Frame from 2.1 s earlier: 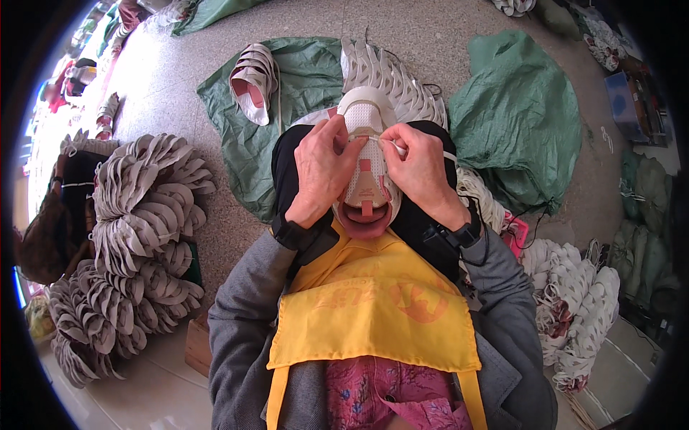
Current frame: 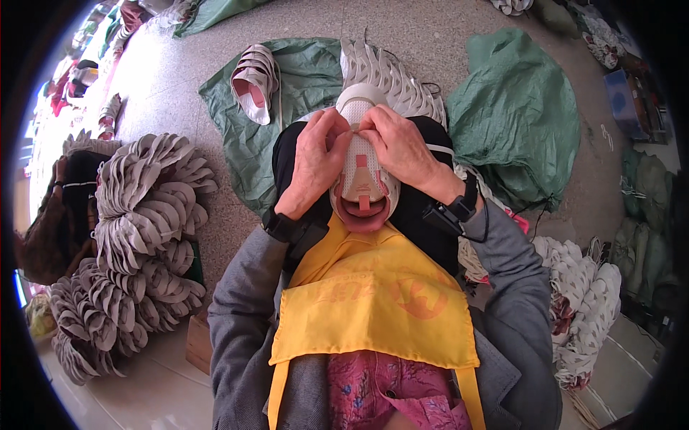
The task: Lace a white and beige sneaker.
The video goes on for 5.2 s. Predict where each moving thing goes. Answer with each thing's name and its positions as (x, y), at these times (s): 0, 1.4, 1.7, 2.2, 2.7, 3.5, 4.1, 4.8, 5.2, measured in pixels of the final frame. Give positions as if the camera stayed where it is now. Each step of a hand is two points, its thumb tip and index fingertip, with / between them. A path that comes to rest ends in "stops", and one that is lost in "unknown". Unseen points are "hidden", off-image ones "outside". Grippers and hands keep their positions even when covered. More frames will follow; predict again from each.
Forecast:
left hand: (348, 134)/(342, 129) (305, 142)/(300, 136) (294, 142)/(292, 138) (277, 145)/(276, 143) (165, 175)/(164, 174) (159, 185)/(158, 184) (125, 214)/(123, 214) (120, 211)/(119, 212) (119, 209)/(117, 210)
right hand: (363, 132)/(368, 125) (396, 137)/(393, 131) (400, 143)/(400, 137) (458, 140)/(456, 136) (482, 143)/(479, 138) (568, 135)/(562, 122) (568, 173)/(564, 167) (585, 201)/(583, 195) (582, 205)/(579, 203)

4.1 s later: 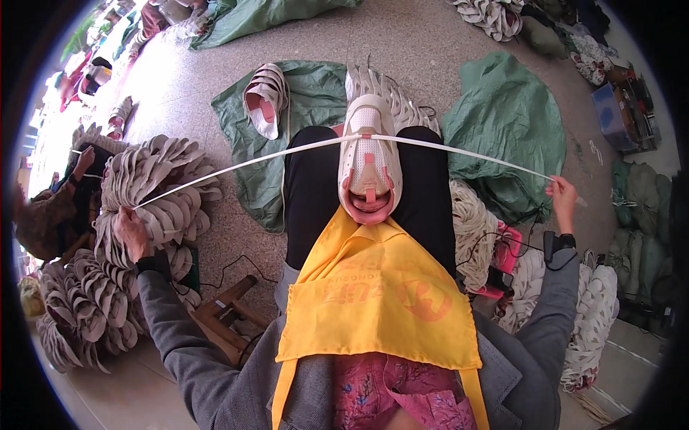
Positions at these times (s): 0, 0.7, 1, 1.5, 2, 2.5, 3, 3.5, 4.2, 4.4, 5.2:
left hand: (129, 211)/(127, 210) (125, 206)/(123, 207) (124, 204)/(122, 205) (119, 189)/(119, 190) (318, 197)/(314, 199) (330, 156)/(327, 151) (339, 145)/(333, 145) (344, 136)/(339, 139) stops
right hand: (554, 179)/(550, 175) (574, 206)/(571, 200) (570, 210)/(568, 209) (572, 182)/(566, 182) (424, 178)/(417, 179) (395, 133)/(391, 124) (385, 138)/(381, 130) stops

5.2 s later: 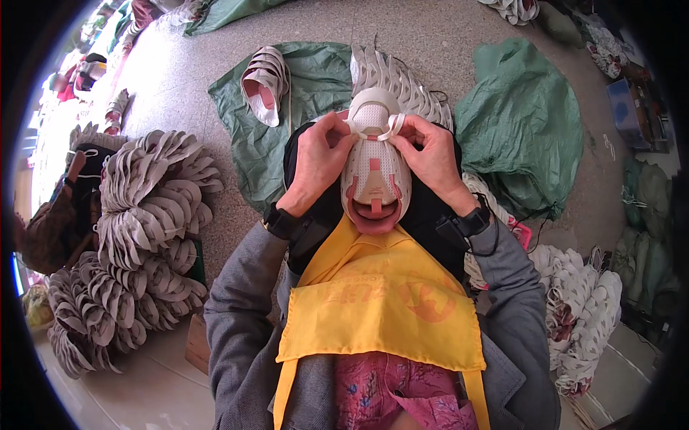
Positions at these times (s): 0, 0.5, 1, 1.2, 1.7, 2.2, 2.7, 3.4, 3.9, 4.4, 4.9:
white flat shoelace: (372, 138) (375, 140) (374, 138) (378, 139) (389, 142) (390, 143) (391, 145) (388, 143) (363, 141) (379, 137) (371, 147)
left hand: (353, 135)/(344, 135) (359, 138)/(352, 135) (356, 146)/(342, 145) (368, 151)/(358, 147) (383, 151)/(378, 142) (386, 151)/(383, 143) (384, 154)/(383, 143) (377, 148)/(377, 145) (338, 176)/(328, 170) (359, 156)/(356, 130) (355, 152)/(358, 132)
right hand: (391, 136)/(392, 126) (391, 137)/(392, 128) (389, 158)/(397, 136) (392, 158)/(396, 138) (394, 158)/(393, 136) (400, 145)/(397, 134) (399, 146)/(398, 139) (390, 148)/(398, 140) (375, 151)/(375, 145) (381, 142)/(385, 156) (372, 156)/(372, 149)

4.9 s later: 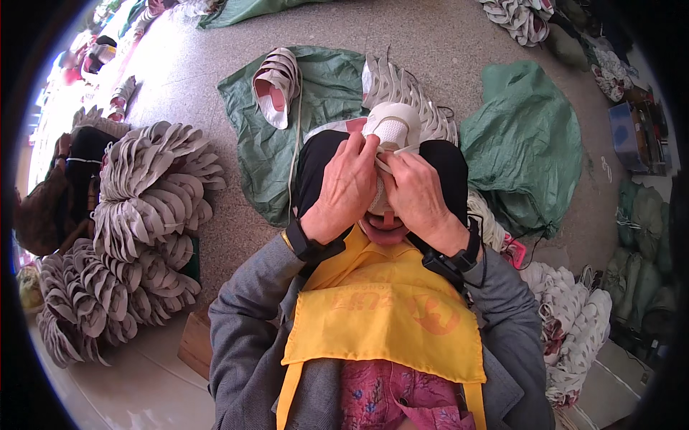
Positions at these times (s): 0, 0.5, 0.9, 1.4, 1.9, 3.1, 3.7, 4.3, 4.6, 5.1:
white flat shoelace: (384, 159) (383, 157) (381, 156) (383, 151) (393, 169) (408, 143) (412, 151) (409, 155) (417, 159) (385, 133)
left hand: (368, 163)/(374, 143) (369, 160)/(370, 145) (366, 156)/(368, 147) (365, 158)/(369, 147) (366, 159)/(367, 145) (407, 154)/(404, 158) (410, 163)/(401, 163) (407, 167)/(401, 165) (400, 174)/(392, 150) (407, 167)/(398, 135)
right hand: (384, 168)/(385, 161) (381, 164)/(383, 155) (379, 162)/(384, 153) (382, 154)/(390, 152) (433, 237)/(444, 244) (421, 144)/(420, 137) (419, 159)/(415, 152) (410, 159)/(412, 159) (431, 135)/(428, 141) (394, 125)/(397, 130)

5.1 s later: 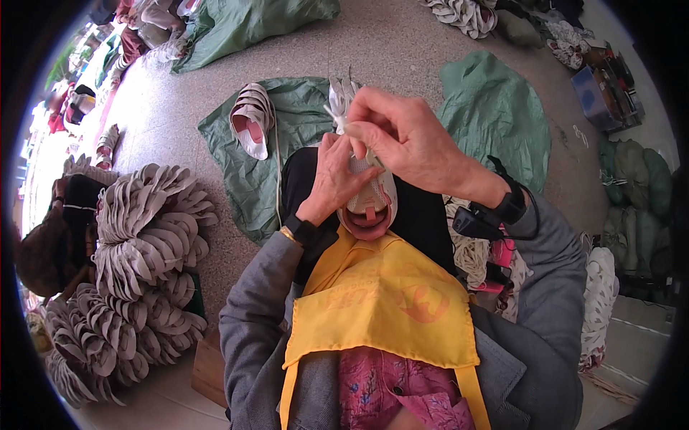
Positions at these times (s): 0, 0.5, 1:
white flat shoelace: (349, 131) (362, 146) (430, 123)
right hand: (355, 123)/(358, 127) (368, 128)/(372, 135) unknown

